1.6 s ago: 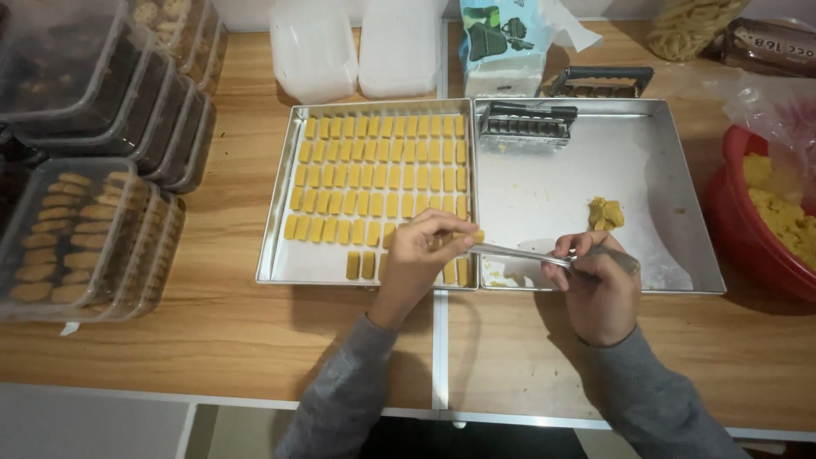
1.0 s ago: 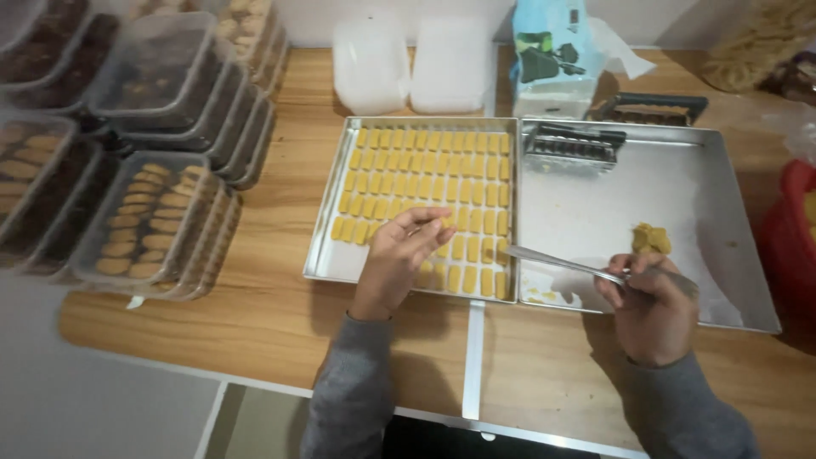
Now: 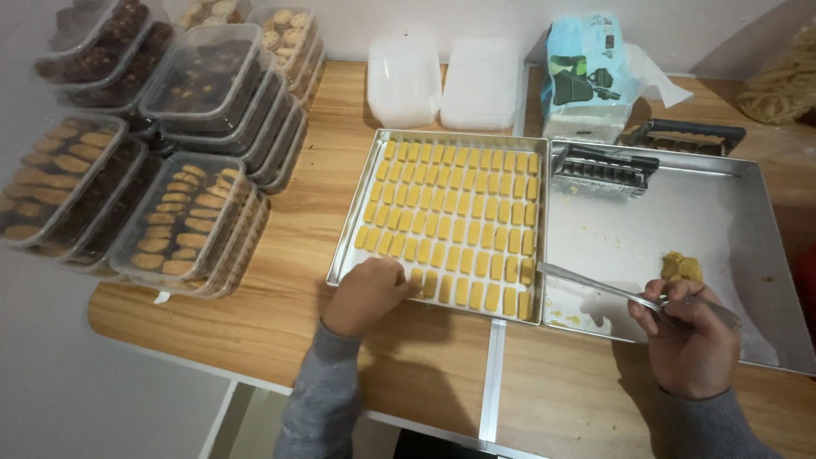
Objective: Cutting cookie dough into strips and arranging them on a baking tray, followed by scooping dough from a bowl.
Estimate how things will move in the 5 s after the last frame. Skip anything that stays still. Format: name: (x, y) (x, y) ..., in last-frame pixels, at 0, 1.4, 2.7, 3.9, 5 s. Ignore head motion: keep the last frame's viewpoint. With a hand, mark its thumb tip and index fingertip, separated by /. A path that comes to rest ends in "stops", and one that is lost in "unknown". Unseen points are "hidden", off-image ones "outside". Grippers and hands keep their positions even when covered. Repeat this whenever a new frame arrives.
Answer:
yellow dough strip: hidden (385, 246) (388, 268) (399, 280) hidden
metal spoon: (641, 300) (646, 298) (646, 296) (648, 295) outside
left hand: (421, 285)/(390, 296) (378, 259)/(371, 233) (378, 264)/(382, 256) (395, 282)/(400, 271) (413, 258)/(415, 248)
right hand: (670, 309)/(676, 303) (675, 304)/(682, 301) (676, 305)/(681, 297) (676, 299)/(684, 298) outside

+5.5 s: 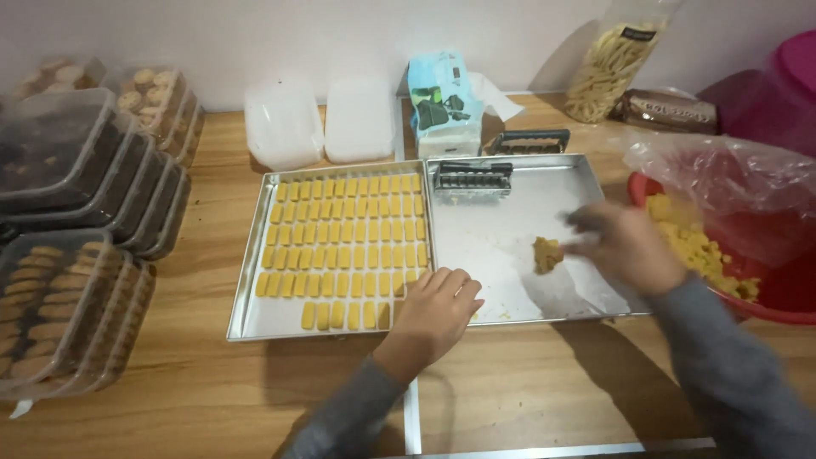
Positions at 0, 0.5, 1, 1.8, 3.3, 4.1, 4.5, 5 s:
metal spoon: (612, 232) (586, 267) (592, 267) (564, 261) (557, 239) (560, 246) stops
lump of yellow dough: (547, 255) (542, 254) (535, 247) (493, 253) (501, 252) (497, 254) stops
left hand: (479, 299)/(471, 294) (504, 324)/(495, 309) (490, 325)/(489, 327) (490, 283)/(486, 271) (488, 244)/(490, 241) (484, 254)/(487, 242) (489, 249)/(491, 243) (481, 244)/(495, 224)
right hand: (563, 249)/(563, 221) (533, 275)/(544, 241) (546, 262)/(539, 247) (517, 268)/(501, 236) (509, 251)/(502, 241) (512, 260)/(504, 248) (513, 261)/(504, 251) (503, 262)/(504, 251)

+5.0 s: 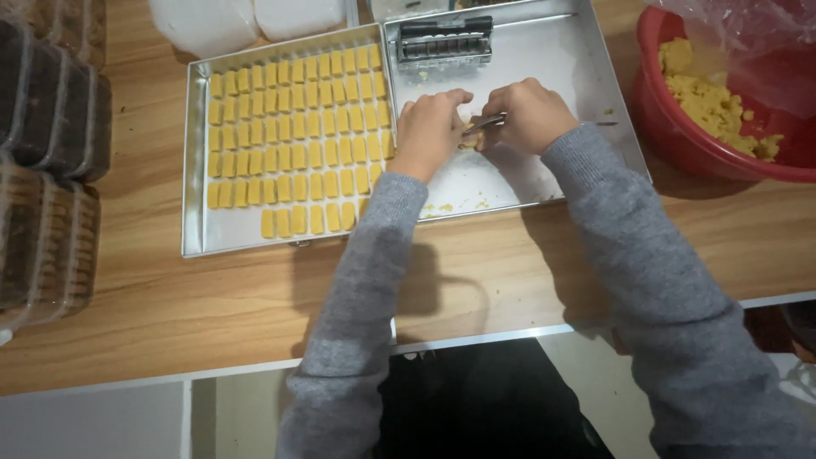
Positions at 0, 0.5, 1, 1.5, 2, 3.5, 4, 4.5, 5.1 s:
metal spoon: (542, 122) (546, 120) (546, 119) (542, 124) (547, 116) (549, 136) (538, 128) (523, 109) (536, 118)
lump of yellow dough: (471, 134) (470, 135) (472, 136) (471, 131) (474, 133) (471, 138) (468, 134) (457, 114) (460, 113)
left hand: (455, 124)/(471, 97) (466, 148)/(462, 136) (457, 128)/(462, 135) (463, 126)/(461, 134) (462, 143)/(465, 128) (480, 217)/(476, 210) stops
right hand: (481, 144)/(483, 131) (485, 141)/(482, 127) (480, 150)/(484, 128) (477, 143)/(480, 130) (491, 144)/(487, 116) (494, 154)/(487, 106) (478, 144)/(478, 103) (472, 115)/(473, 86) (515, 122)/(472, 81)

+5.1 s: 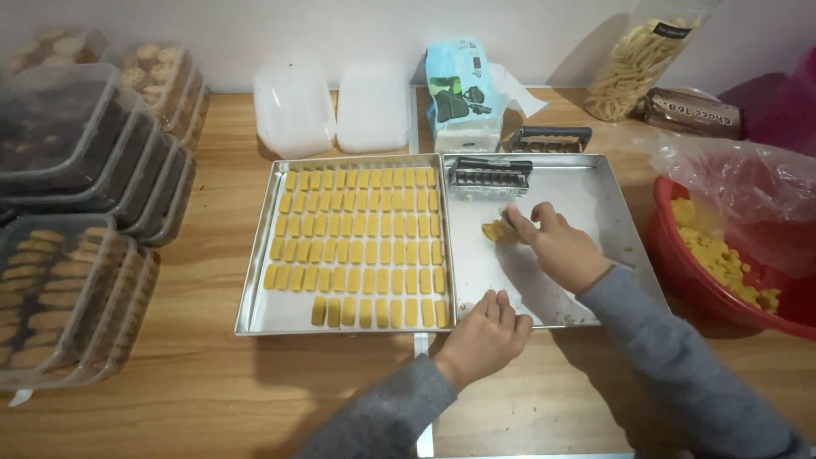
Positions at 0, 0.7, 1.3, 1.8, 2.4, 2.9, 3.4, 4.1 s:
right hand: (544, 245)/(510, 208) (533, 253)/(503, 226) (540, 253)/(508, 229) (541, 243)/(518, 226) (533, 246)/(499, 227) (514, 243)/(498, 222) (508, 248)/(487, 228) (525, 235)/(508, 216)

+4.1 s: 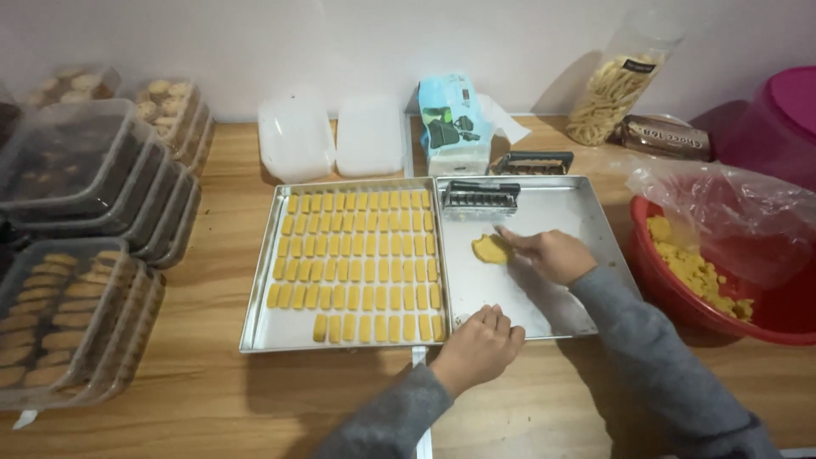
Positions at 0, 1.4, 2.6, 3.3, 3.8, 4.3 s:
metal spoon: (555, 254) (562, 269) (556, 258) (552, 256) (549, 263) (532, 261)
right hand: (515, 253)/(498, 235) (526, 252)/(522, 248) (521, 256)/(501, 241) (519, 257)/(496, 237) (532, 268)/(498, 247) (512, 265)/(485, 244)

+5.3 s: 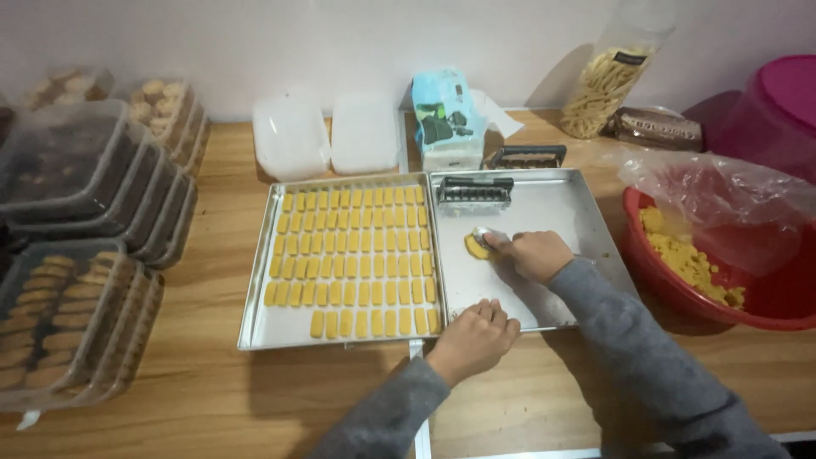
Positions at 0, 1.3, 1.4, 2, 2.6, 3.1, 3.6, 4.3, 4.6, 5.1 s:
metal spoon: (535, 251) (524, 250) (522, 254) (535, 256) (551, 252) (539, 256) (571, 246) (559, 224) stops
black-handled metal strip cutter: (474, 191) (474, 191) (474, 191) (474, 191) (474, 191) (474, 191) (474, 191) (471, 186) (491, 199) (511, 235)
right hand: (514, 255)/(484, 235) (504, 256)/(475, 234) (501, 257)/(473, 235) (520, 260)/(488, 236) (518, 257)/(500, 250) (514, 262)/(490, 241) (556, 237)/(549, 216) (478, 184)/(473, 173) (514, 194)/(479, 174) (541, 230)/(500, 213)

